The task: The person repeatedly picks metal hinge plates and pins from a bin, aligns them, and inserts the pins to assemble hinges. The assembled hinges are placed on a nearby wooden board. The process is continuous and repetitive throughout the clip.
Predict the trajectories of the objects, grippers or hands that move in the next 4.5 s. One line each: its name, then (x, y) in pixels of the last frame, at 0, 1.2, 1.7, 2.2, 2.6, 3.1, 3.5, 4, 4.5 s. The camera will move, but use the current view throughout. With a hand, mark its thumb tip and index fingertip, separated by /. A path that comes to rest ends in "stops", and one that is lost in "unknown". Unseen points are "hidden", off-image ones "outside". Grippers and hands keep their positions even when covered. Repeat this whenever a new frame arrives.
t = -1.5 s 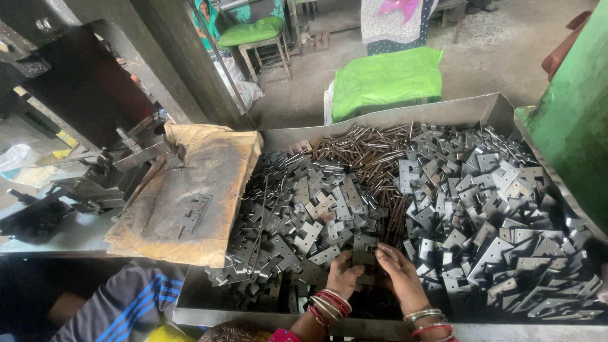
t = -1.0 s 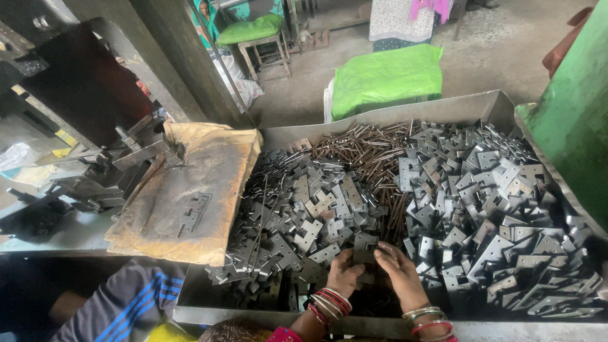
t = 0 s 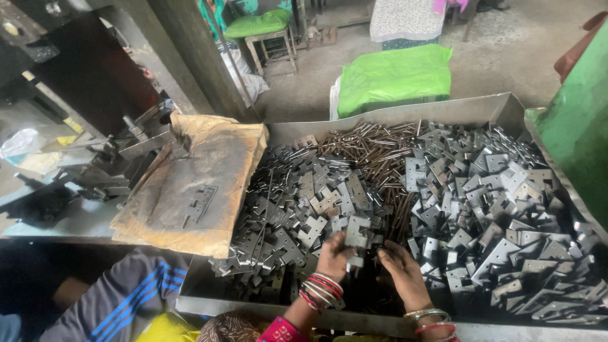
steel hinge: (356, 239) (198, 208) stops
notched steel hinge plate: hidden hidden hidden (337, 236) (344, 244) (353, 231) (360, 248) stops
notched steel hinge plate: hidden hidden hidden hidden (417, 271) (427, 223) (433, 238) hidden hidden
left hand: (355, 250)/(357, 236) (280, 216)/(283, 206) (351, 267)/(349, 259) (335, 232)/(333, 232) (355, 242)/(349, 239) (345, 238)/(341, 229) (354, 255)/(352, 244) stops
right hand: (383, 253)/(386, 244) (384, 262)/(381, 258) (376, 267)/(376, 262) (427, 269)/(418, 260) (418, 261)/(417, 257) (461, 226)/(455, 215) (418, 241)/(408, 229) (391, 302)/(389, 295) (391, 294)/(392, 294)

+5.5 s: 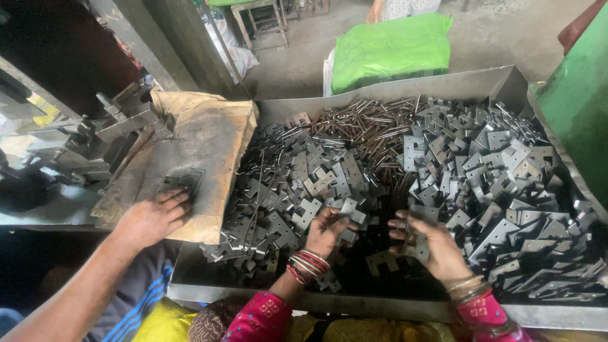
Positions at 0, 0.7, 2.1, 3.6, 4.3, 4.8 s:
notched steel hinge plate: (350, 218) (348, 222) (191, 168) (167, 199) stops
notched steel hinge plate: hidden hidden hidden (317, 212) (335, 207) (337, 214)
left hand: (347, 217)/(346, 215) (336, 226)/(340, 216) (187, 184)/(186, 167) (325, 238)/(325, 231) (327, 208)/(327, 199) (333, 216)/(332, 212)
right hand: (414, 217)/(403, 216) (401, 278)/(399, 269) (380, 251)/(386, 243) (370, 283)/(374, 276) (376, 292)/(371, 277) (371, 283)/(367, 271)

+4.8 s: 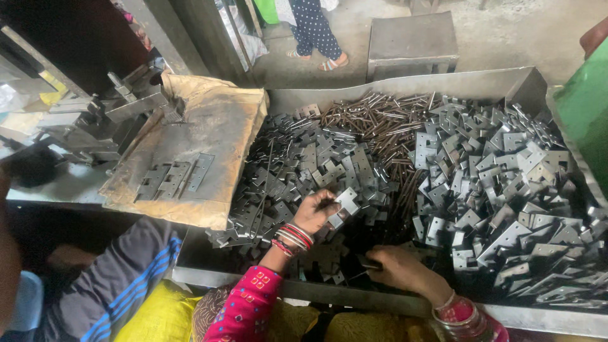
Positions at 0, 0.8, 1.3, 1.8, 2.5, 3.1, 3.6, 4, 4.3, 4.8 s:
notched steel hinge plate: (343, 206) (181, 166) (195, 182) stops
notched steel hinge plate: hidden hidden hidden hidden (322, 199) (365, 226) (343, 220) (342, 216) (331, 207) (329, 203)
notched steel hinge plate: hidden hidden hidden hidden (370, 260) (385, 231) (352, 216) (351, 214) (339, 205) (337, 203)
thin metal hinge pin: (369, 266) (381, 244) (381, 244) (382, 247) hidden hidden hidden hidden hidden hidden
thin metal hinge pin: hidden hidden hidden hidden hidden hidden hidden hidden (385, 231) (428, 228)
left hand: (339, 208)/(338, 204) (177, 168)/(176, 165) (315, 213)/(316, 205) (333, 254)/(331, 246) (317, 194)/(314, 190) (371, 241)/(363, 218) (341, 223)/(344, 209) (339, 226)/(342, 210) (325, 216)/(328, 197) (320, 213)/(322, 196)
right hand: (373, 277)/(370, 264) (374, 256)/(373, 252) (372, 255)/(374, 251) (374, 258)/(375, 251) (366, 272)/(363, 268) (390, 225)/(383, 226) (398, 243)/(392, 227) (389, 267)/(380, 251) (384, 235)/(387, 228) (445, 206)/(449, 186)

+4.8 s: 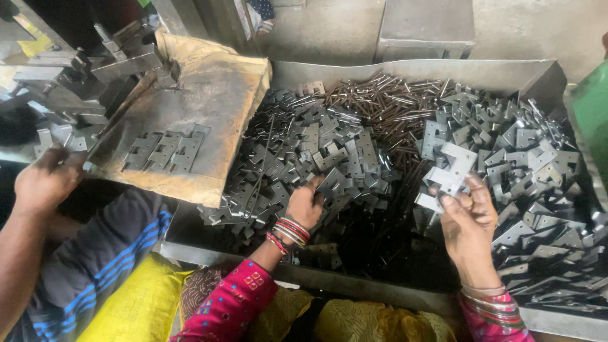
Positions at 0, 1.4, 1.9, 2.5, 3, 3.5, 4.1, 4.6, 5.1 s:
notched steel hinge plate: (329, 185) (327, 174) (186, 146) (174, 152) (174, 152) (174, 152) hidden hidden hidden
notched steel hinge plate: (337, 186) (335, 174) (193, 145) (185, 152) (185, 152) (185, 152) hidden hidden hidden
notched steel hinge plate: (448, 176) hidden (394, 224) (411, 222) (382, 235) (403, 218) (357, 199) (350, 183) (180, 146)
notched steel hinge plate: hidden hidden hidden hidden hidden (373, 211) (345, 195) (341, 184) (171, 148)
thin metal hinge pin: (432, 219) (385, 237) hidden hidden hidden hidden hidden hidden hidden
left hand: (319, 196)/(322, 178) (313, 194)/(321, 173) (189, 157)/(183, 136) (308, 184)/(306, 184) (323, 193)/(319, 177) (369, 217)/(367, 209) (349, 208)/(344, 195) (341, 197)/(343, 180) (189, 155)/(185, 143)
right hand: (453, 198)/(459, 178) (382, 251)/(383, 246) (381, 238)/(379, 235) (392, 216)/(392, 217) (372, 242)/(366, 236) (400, 206)/(391, 210) (425, 217)/(431, 211) (424, 223)/(438, 212) (420, 225)/(433, 215)

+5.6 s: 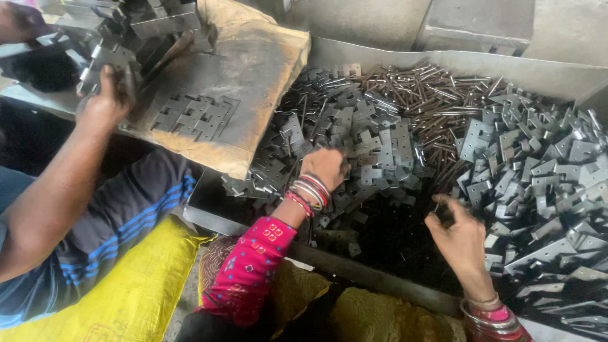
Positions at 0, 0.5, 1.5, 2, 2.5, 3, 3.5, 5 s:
notched steel hinge plate: hidden (435, 194) (439, 213) (497, 209) (407, 201) (459, 192) (430, 210) (239, 87)
notched steel hinge plate: hidden (362, 177) (381, 170) (380, 174) (374, 167) (374, 159) (418, 203) (229, 85)
thin metal hinge pin: hidden hidden hidden (479, 229) (450, 215) (424, 203) hidden hidden
left hand: (347, 165)/(341, 160) (367, 206)/(361, 203) (375, 183)/(374, 173) (375, 192)/(375, 167) (372, 177)/(368, 157) (369, 168)/(367, 156) (415, 232)/(411, 200) (359, 154)/(360, 148)
right hand: (433, 218)/(440, 198) (459, 207)/(454, 191) (437, 212)/(441, 202) (527, 199)/(496, 190) (394, 211)/(409, 201) (446, 185)/(447, 181) (441, 196)/(423, 193) (429, 221)/(428, 208)

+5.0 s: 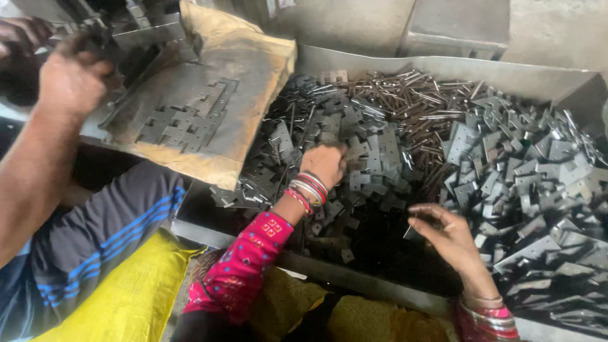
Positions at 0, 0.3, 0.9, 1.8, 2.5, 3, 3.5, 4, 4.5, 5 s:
notched steel hinge plate: hidden (471, 215) (454, 217) hidden (455, 215) (405, 217) (390, 205) (394, 209) (398, 196) hidden
notched steel hinge plate: hidden hidden hidden (354, 173) (347, 169) (389, 210) (378, 200) (381, 204) (385, 192) hidden
left hand: (343, 161)/(343, 154) (368, 197)/(371, 189) (368, 192)/(369, 185) (356, 178)/(354, 160) (339, 170)/(343, 157) (394, 235)/(392, 208) (372, 202)/(374, 191) (383, 211)/(388, 196) (376, 204)/(384, 185) (299, 147)/(306, 135)
right hand: (415, 225)/(413, 211) (512, 204)/(505, 195) (463, 201)/(456, 193) (385, 272)/(383, 262) (455, 204)/(451, 198) (412, 212)/(397, 208) (475, 205)/(494, 203) (475, 207)/(492, 203) (457, 201)/(462, 191) (423, 212)/(430, 208)

